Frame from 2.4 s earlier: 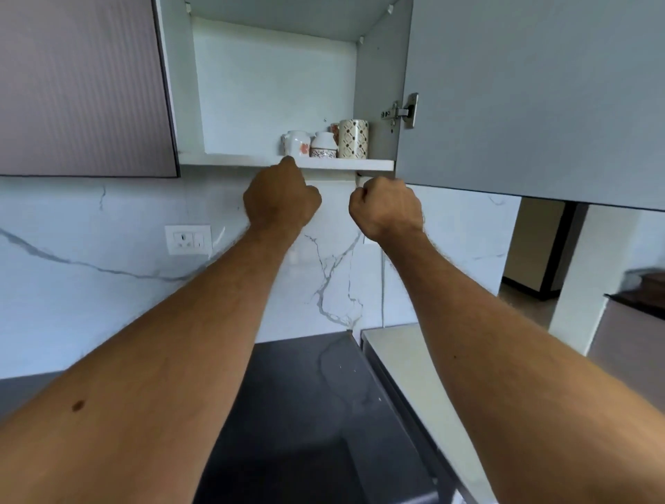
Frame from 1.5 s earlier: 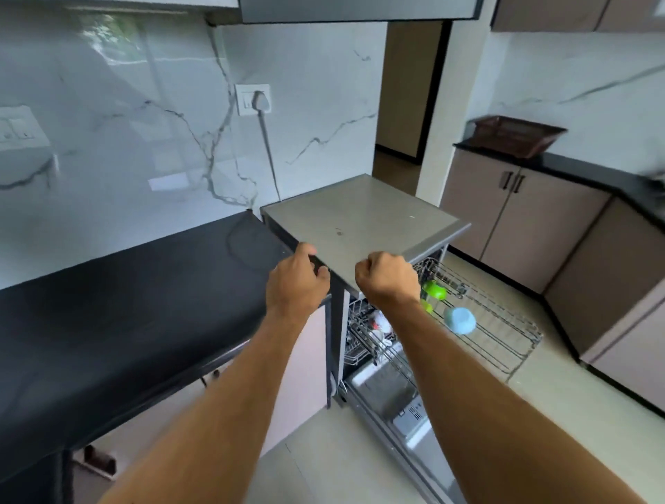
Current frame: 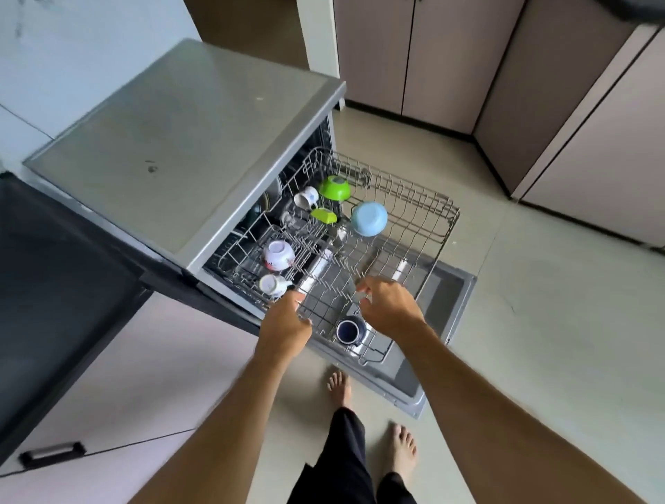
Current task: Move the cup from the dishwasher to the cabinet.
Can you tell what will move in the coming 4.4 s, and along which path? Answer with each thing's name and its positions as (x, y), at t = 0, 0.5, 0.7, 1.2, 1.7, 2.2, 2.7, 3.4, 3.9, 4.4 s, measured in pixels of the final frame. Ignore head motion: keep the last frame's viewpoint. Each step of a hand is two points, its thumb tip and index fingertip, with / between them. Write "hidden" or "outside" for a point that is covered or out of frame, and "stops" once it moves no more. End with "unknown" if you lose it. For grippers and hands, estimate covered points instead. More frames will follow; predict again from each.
white mug with blue print: (273, 286) (273, 286) (273, 286) (278, 279) (287, 268) (275, 237) (193, 214) outside hidden hidden
dark blue mug: (350, 331) (350, 331) (350, 331) (332, 293) (340, 266) (344, 221) (284, 173) outside hidden hidden
left hand: (309, 319)/(302, 295) (299, 294)/(303, 273) (298, 293)/(303, 274) (282, 292)/(270, 280) (289, 277)/(278, 262) (291, 259)/(280, 237) (234, 217)/(200, 205) outside unknown
right hand: (366, 297)/(356, 287) (360, 331)/(339, 307) (357, 336)/(333, 317) (326, 312)/(333, 280) (324, 280)/(345, 259) (323, 242)/(344, 210) (254, 209)/(281, 153) outside unknown

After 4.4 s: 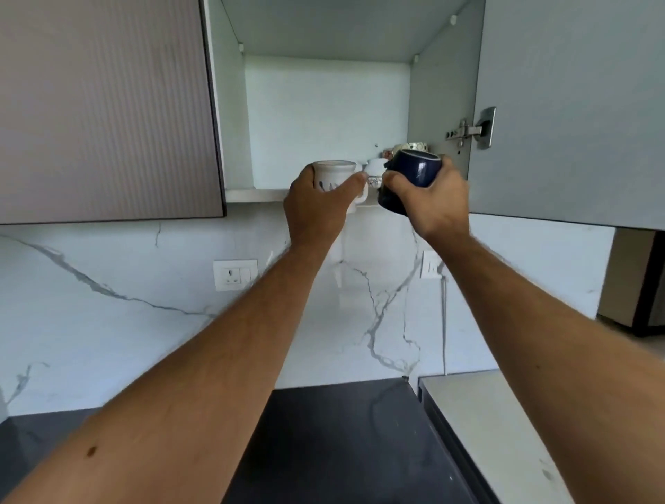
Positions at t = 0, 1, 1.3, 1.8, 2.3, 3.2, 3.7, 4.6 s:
white mug with blue print: (336, 180) (353, 174) stops
dark blue mug: (410, 179) (393, 162) (394, 166) stops
left hand: (362, 171)/(339, 171) (378, 163)/(356, 170) (379, 165)/(353, 177) (376, 166)/(351, 177) (358, 186)/(345, 179) (360, 185)/(342, 175) (341, 160)/(325, 149) (405, 265)/(387, 282)
right hand: (386, 171)/(416, 161) (374, 152)/(398, 156) (374, 159)/(401, 159) (373, 164)/(411, 153) (384, 167)/(400, 163) (400, 151)/(417, 146) (411, 146)/(414, 155) (461, 268)/(461, 284)

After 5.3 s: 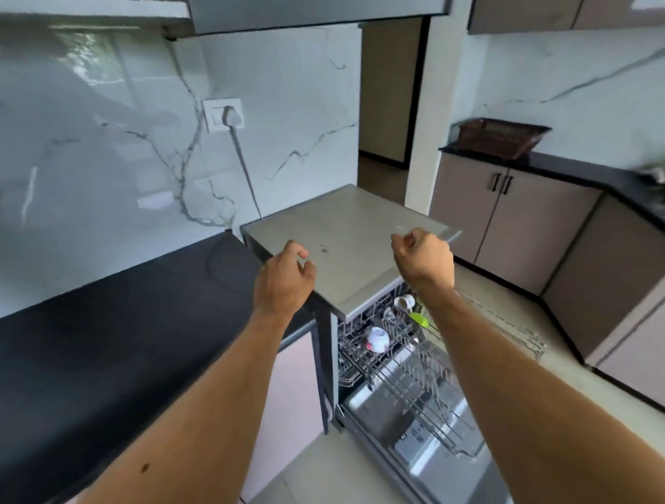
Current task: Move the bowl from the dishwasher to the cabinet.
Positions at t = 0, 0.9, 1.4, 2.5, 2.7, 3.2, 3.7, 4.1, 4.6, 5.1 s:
green bowl: hidden (429, 301) (429, 301) (429, 301) (429, 301) (432, 299) (447, 301) (457, 333) (374, 327) (160, 288)
light blue bowl: hidden (453, 332) (453, 332) (453, 332) (453, 332) (456, 330) (484, 324) (493, 339) (446, 303) (251, 250)
left hand: (310, 260)/(305, 256) (420, 327)/(424, 316) (447, 342)/(447, 329) (436, 310)/(426, 297) (439, 307)/(424, 289) (440, 310)/(419, 289) (462, 313)/(429, 294) (481, 348)/(434, 321) (402, 342)/(347, 316) (208, 298)/(126, 277)
right hand: (398, 234)/(403, 248) (513, 344)/(516, 357) (539, 332)/(540, 338) (469, 334)/(456, 312) (464, 338)/(447, 314) (456, 341)/(457, 315) (473, 327)/(492, 311) (488, 349)/(501, 321) (443, 322)/(453, 284) (234, 269)/(265, 225)

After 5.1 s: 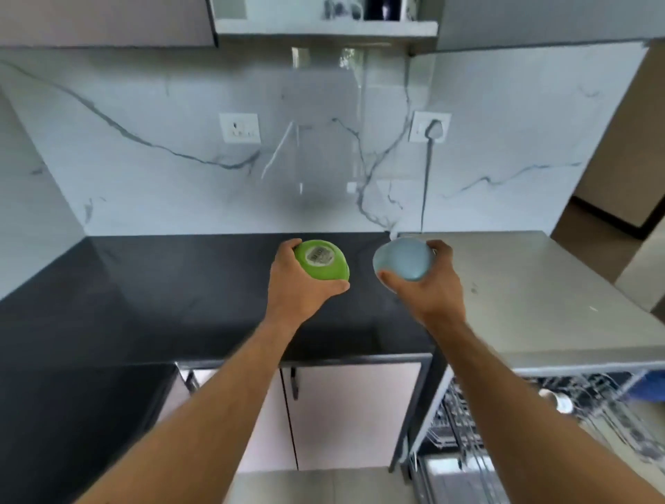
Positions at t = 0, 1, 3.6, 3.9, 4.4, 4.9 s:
green bowl: (321, 261) outside outside outside outside outside
light blue bowl: (403, 261) outside hidden hidden hidden (284, 14)
left hand: (350, 286)/(304, 242) (298, 4)/outside (269, 6)/outside (271, 11)/outside outside outside
right hand: (381, 272)/(426, 243) outside (280, 13)/(282, 10) (286, 26)/(291, 25) (295, 8)/(293, 23) (263, 21)/(288, 25)

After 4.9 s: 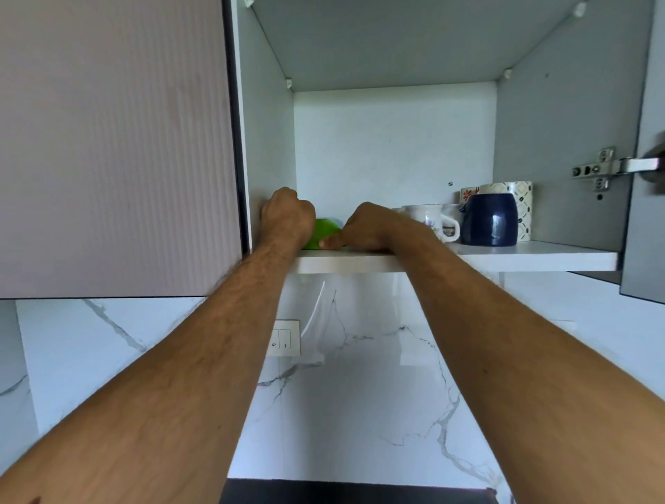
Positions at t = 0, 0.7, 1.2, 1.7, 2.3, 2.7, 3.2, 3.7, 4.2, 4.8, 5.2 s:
cabinet door with taped drawing: (646, 166) (646, 166) (646, 166) (646, 166) outside outside outside outside outside (454, 6) outside
left hand: (292, 205)/(291, 195) (315, 208)/(322, 194) (342, 290)/(353, 259) unknown
right hand: (318, 244)/(351, 243) (388, 241)/(384, 253) (495, 278)/(472, 268) unknown

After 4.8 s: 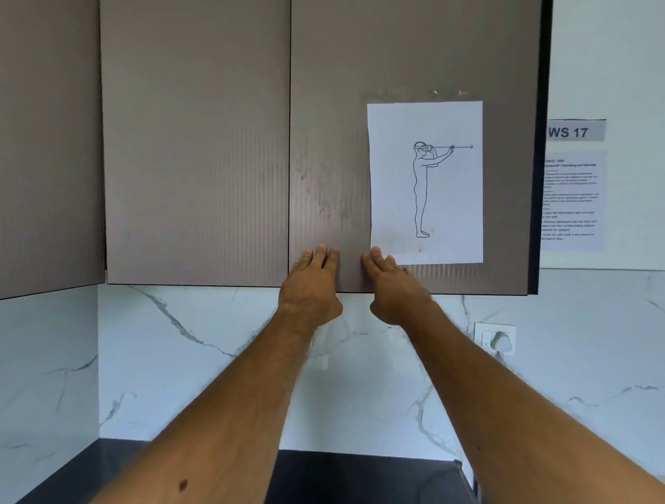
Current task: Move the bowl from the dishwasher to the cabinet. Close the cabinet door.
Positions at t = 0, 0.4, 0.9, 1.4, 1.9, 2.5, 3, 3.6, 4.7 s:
cabinet door with taped drawing: (418, 130) (425, 114) stops
left hand: (331, 299)/(331, 245) (342, 301)/(331, 247) (309, 295)/(310, 238) (258, 358)/(261, 252) unknown
right hand: (379, 297)/(368, 251) (381, 292)/(367, 250) (391, 311)/(381, 256) (410, 370)/(395, 277) outside/(144, 294) unknown

